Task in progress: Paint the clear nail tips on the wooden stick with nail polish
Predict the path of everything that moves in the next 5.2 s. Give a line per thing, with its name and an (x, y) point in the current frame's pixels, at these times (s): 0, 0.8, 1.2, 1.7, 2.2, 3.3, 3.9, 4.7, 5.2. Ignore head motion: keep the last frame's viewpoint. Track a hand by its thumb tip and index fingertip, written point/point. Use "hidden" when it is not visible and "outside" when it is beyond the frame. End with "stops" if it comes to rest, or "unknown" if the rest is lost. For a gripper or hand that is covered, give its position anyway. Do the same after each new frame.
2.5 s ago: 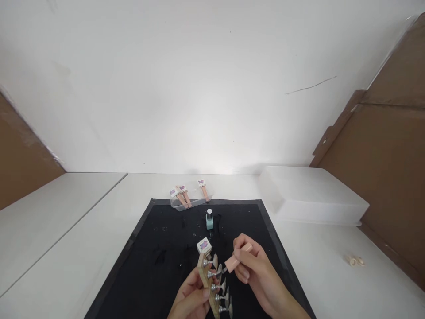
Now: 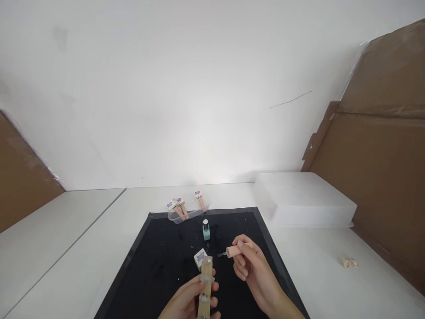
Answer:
wooden stick with clear nail tips: (205, 297) (213, 275) (209, 277) (208, 276) (207, 276) (206, 279) stops
pink-handled nail polish brush: (234, 251) (233, 250) (216, 266) (216, 281) (218, 281) (216, 277) (209, 287) stops
left hand: (209, 274)/(213, 270) (216, 260)/(219, 259) (211, 263)/(217, 262) (210, 263)/(214, 262) (210, 263)/(214, 265) (209, 264)/(214, 267) (207, 265)/(215, 265) (207, 265)/(214, 266) (208, 265)/(217, 264)
right hand: (238, 239)/(236, 247) (232, 236)/(232, 254) (214, 260)/(212, 272) (209, 278)/(218, 287) (208, 276)/(215, 287) (204, 275)/(211, 288) (198, 287)/(207, 297) (198, 285)/(205, 292) (198, 287)/(207, 295)

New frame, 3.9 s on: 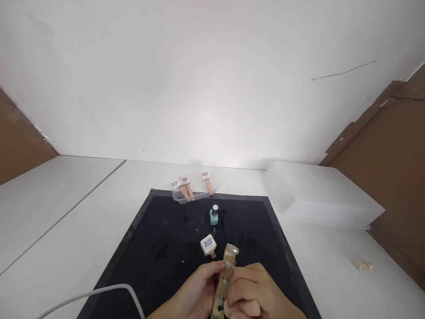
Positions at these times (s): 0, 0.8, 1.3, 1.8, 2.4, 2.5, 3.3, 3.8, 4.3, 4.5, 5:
pink-handled nail polish brush: (243, 308) (245, 307) (244, 308) (248, 304) (252, 304) (247, 306) (244, 308) (246, 309) stops
right hand: (231, 314)/(237, 318) (232, 310)/(235, 311) (232, 314)/(238, 316) (238, 307)/(240, 310) (240, 312)/(238, 308) (237, 316)/(236, 310) outside/(236, 314) outside/(236, 318) outside/(235, 314) (234, 315)/(238, 315) (238, 316)/(241, 315)

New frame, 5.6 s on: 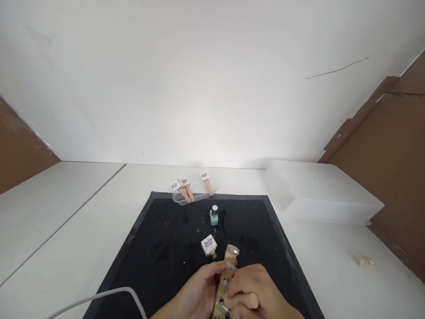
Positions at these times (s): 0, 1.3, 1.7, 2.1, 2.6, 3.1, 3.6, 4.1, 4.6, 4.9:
right hand: (233, 317)/(234, 311) (234, 303)/(232, 309) (236, 307)/(231, 308) (231, 305)/(236, 315) (231, 301)/(236, 313) (231, 299)/(234, 310) (231, 301)/(236, 312) (228, 303)/(236, 312) (230, 300)/(239, 314) (233, 305)/(241, 315)

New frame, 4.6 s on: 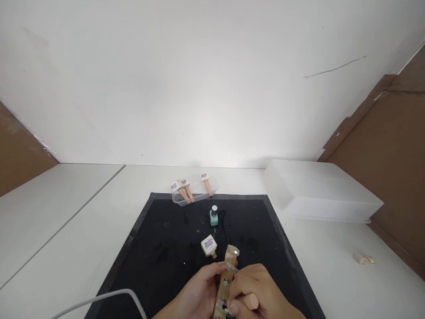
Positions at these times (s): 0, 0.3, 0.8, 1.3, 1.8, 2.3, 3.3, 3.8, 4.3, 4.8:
right hand: (229, 301)/(238, 314) (231, 305)/(240, 316) (231, 311)/outside (226, 315)/(232, 318) (228, 312)/outside (229, 302)/(236, 313) (228, 300)/(238, 314) (230, 306)/(232, 312) (228, 305)/(234, 312) (233, 309)/(238, 317)

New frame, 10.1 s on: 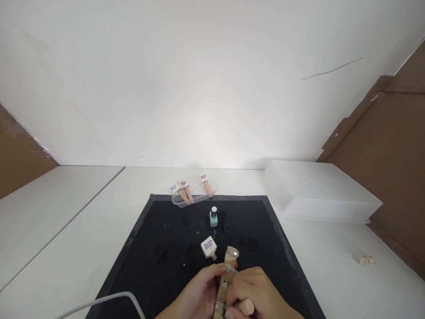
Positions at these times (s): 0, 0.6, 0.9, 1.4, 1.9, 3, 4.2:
right hand: (227, 312)/outside (227, 310)/(235, 318) (225, 308)/outside (231, 313)/(235, 317) (227, 308)/(244, 318) (227, 301)/(246, 317) (233, 309)/(237, 318)

